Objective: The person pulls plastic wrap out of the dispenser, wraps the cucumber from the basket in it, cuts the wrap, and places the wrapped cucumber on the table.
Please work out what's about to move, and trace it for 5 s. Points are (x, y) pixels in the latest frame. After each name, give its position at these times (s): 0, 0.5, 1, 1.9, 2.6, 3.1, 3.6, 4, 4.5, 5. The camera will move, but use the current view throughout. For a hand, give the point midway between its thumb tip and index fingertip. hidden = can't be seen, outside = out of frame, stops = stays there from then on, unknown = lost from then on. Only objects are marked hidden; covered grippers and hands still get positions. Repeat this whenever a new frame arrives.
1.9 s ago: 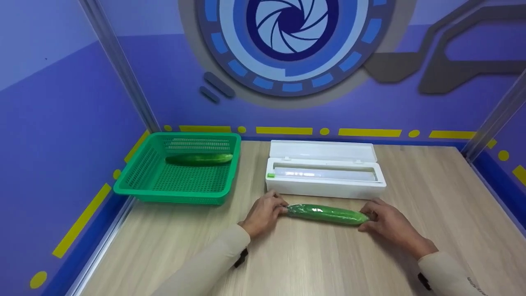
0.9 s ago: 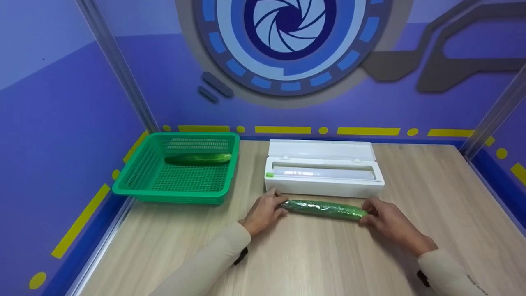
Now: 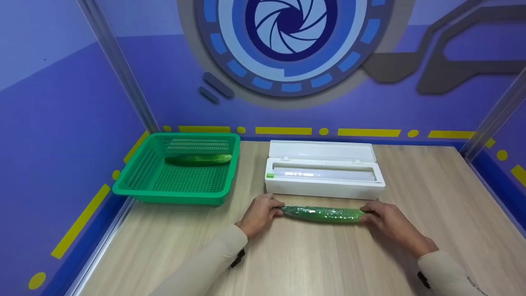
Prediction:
plastic-wrapped cucumber: (323, 215) (324, 214) (322, 212) (322, 211) (323, 211) (331, 212) (351, 212) (367, 212) (382, 212) (397, 213)
left hand: (288, 211) (287, 212) (287, 212) (284, 210) (286, 210) (294, 213) (313, 216) (327, 216) (341, 216) (354, 217)
right hand: (362, 217) (360, 223) (361, 219) (360, 221) (360, 221) (368, 219) (388, 217) (403, 216) (420, 216) (436, 217)

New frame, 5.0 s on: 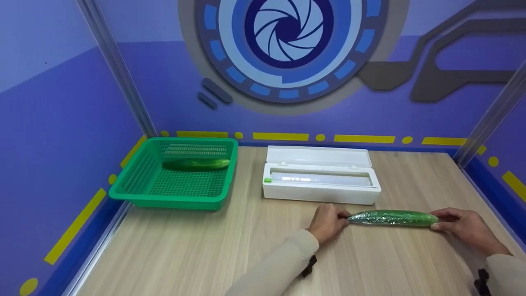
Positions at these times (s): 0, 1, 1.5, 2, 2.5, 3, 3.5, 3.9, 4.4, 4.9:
plastic-wrapped cucumber: (393, 218) (417, 219) (424, 219) stops
left hand: (351, 222) (372, 220) (378, 221) (379, 221) (379, 220) (380, 220) (365, 222) (336, 197) (293, 179) (280, 180)
right hand: (431, 222) (459, 224) (467, 223) (469, 224) (473, 217) (460, 207) (418, 193) (391, 188) (374, 186) (363, 186)

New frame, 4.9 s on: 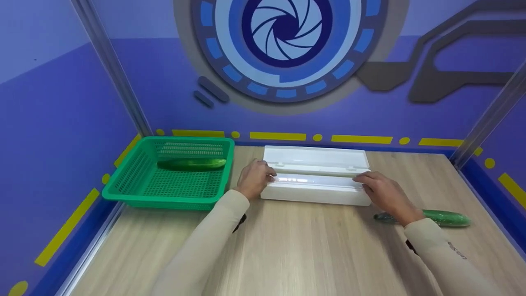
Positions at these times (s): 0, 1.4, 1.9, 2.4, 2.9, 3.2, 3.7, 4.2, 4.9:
clear plastic wrap sheet: (315, 180) (320, 177) (323, 173) (326, 168) (328, 162) (328, 158) (329, 154) (331, 167) (325, 198)
left hand: (277, 180) (283, 176) (283, 168) (284, 156) (285, 147) (285, 142) (284, 134) (284, 157) (280, 216)
right hand: (361, 186) (364, 180) (370, 173) (378, 164) (385, 155) (389, 148) (395, 140) (399, 168) (391, 218)

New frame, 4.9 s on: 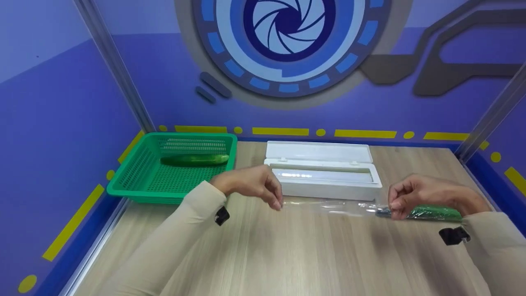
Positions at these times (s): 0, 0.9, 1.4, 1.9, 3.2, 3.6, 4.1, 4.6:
clear plastic wrap sheet: (328, 192) (326, 212) (326, 213) (325, 218) (324, 222) stops
left hand: (283, 211) (279, 245) (278, 244) (278, 253) (284, 255) stops
right hand: (395, 212) (381, 245) (386, 246) (383, 257) (369, 261) (366, 252) stops

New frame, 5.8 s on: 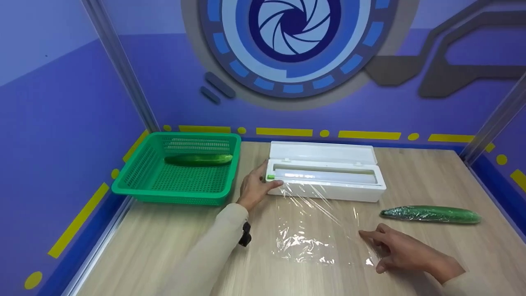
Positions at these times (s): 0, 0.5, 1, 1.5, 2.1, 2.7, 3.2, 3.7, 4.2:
right hand: (368, 253) (368, 253) (369, 253) (371, 246) (324, 196) (290, 177) (278, 175) (277, 179) (278, 180)

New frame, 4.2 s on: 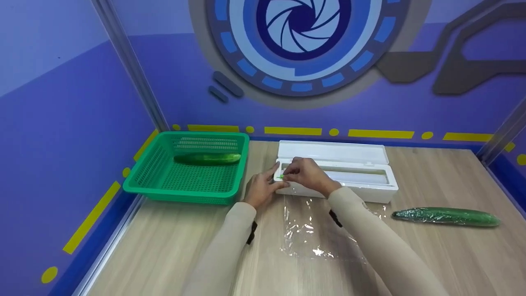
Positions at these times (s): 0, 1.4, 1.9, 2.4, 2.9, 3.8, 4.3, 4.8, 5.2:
small green cutter slider: (282, 176) (330, 180) (330, 180) (329, 180) (333, 180) (362, 182) (378, 183) (385, 184) (386, 184)
right hand: (287, 180) (334, 184) (335, 184) (333, 184) (337, 184) (366, 187) (381, 188) (389, 188) (391, 188)

